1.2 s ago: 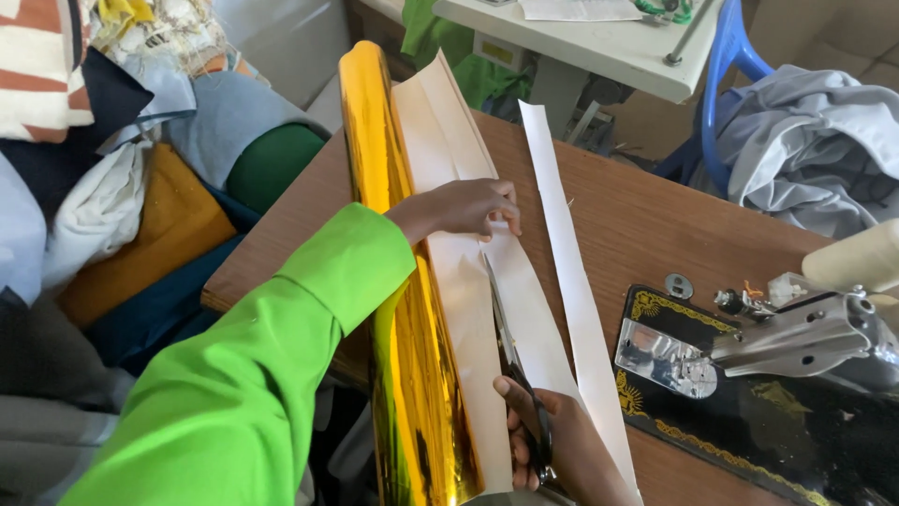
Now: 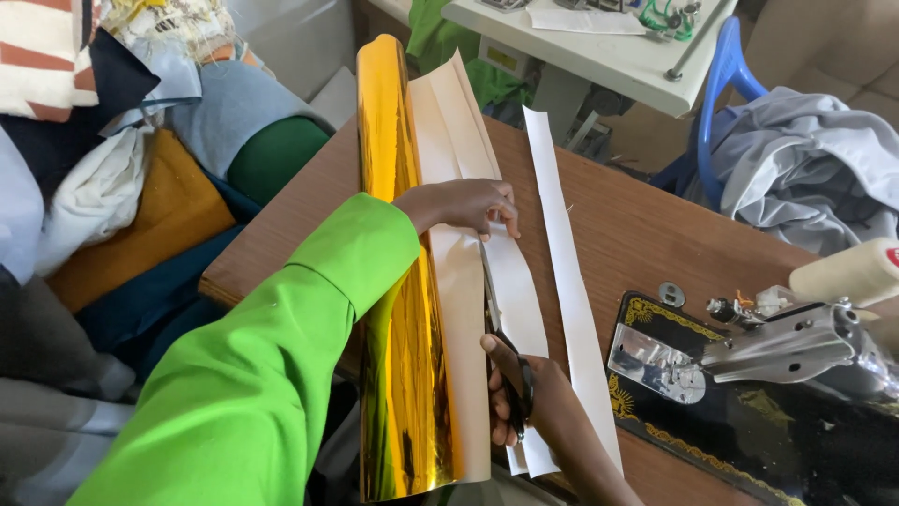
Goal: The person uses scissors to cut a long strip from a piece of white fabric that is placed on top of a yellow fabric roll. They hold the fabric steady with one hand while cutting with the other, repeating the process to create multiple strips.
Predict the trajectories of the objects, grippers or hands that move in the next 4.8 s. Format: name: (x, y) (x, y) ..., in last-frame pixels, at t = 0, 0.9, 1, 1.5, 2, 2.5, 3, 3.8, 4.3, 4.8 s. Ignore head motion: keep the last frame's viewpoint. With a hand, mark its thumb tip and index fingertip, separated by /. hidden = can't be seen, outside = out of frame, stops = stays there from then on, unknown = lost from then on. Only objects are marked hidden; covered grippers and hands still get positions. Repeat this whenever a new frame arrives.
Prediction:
black-handled scissors: (501, 344) (502, 356) (501, 350) (502, 334) (503, 328) (525, 401) (515, 354) (505, 326) (499, 304) (497, 288)
left hand: (484, 236)/(511, 238) (494, 236)/(515, 236) (495, 235)/(515, 236) (494, 238)/(518, 239) (496, 234)/(517, 238) (496, 234)/(519, 235) (495, 231)/(514, 223) (493, 224)/(512, 222) (478, 197)/(510, 224) (464, 200)/(509, 223)
right hand: (480, 340)/(492, 391) (490, 354)/(490, 408) (490, 347)/(490, 400) (493, 329)/(492, 387) (496, 326)/(495, 379) (523, 412)/(522, 459) (518, 357)/(509, 404) (503, 339)/(500, 376) (494, 309)/(497, 349) (488, 283)/(492, 331)

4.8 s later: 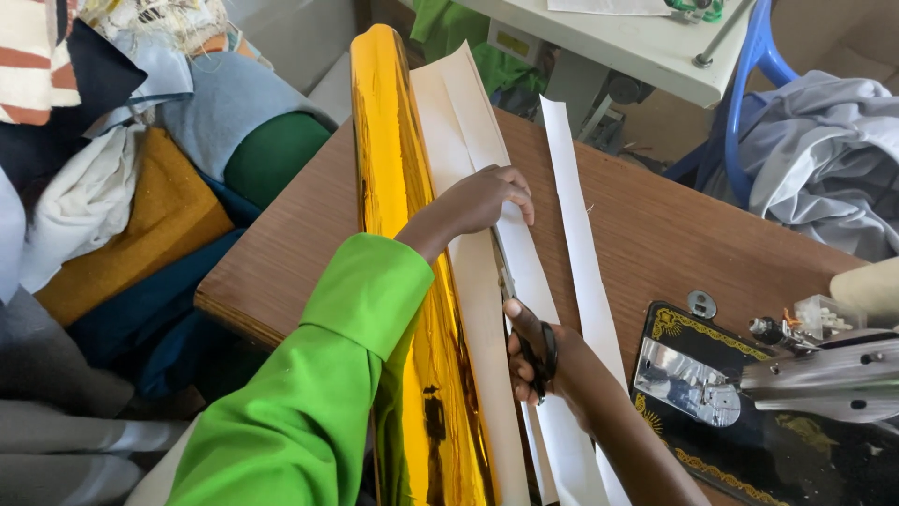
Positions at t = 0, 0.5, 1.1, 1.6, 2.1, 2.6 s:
black-handled scissors: (514, 305) (515, 315) (607, 372) (619, 323) stops
wide white fabric sheet: (492, 277) (491, 278) (499, 284) (499, 299) (496, 301) (494, 284)
shiny gold roll: (410, 280) (410, 280) (410, 280) (414, 312) (416, 302) (416, 302)
left hand: (476, 203)/(525, 228) (474, 202)/(525, 228) (484, 203)/(526, 230) (479, 229)/(530, 247) (490, 217)/(499, 156) (493, 173)/(481, 119)
right hand: (505, 300)/(509, 353) (520, 334)/(515, 368) (593, 408)/(607, 433) (555, 361)/(560, 330) (484, 358)/(510, 301) (483, 357)/(511, 298)

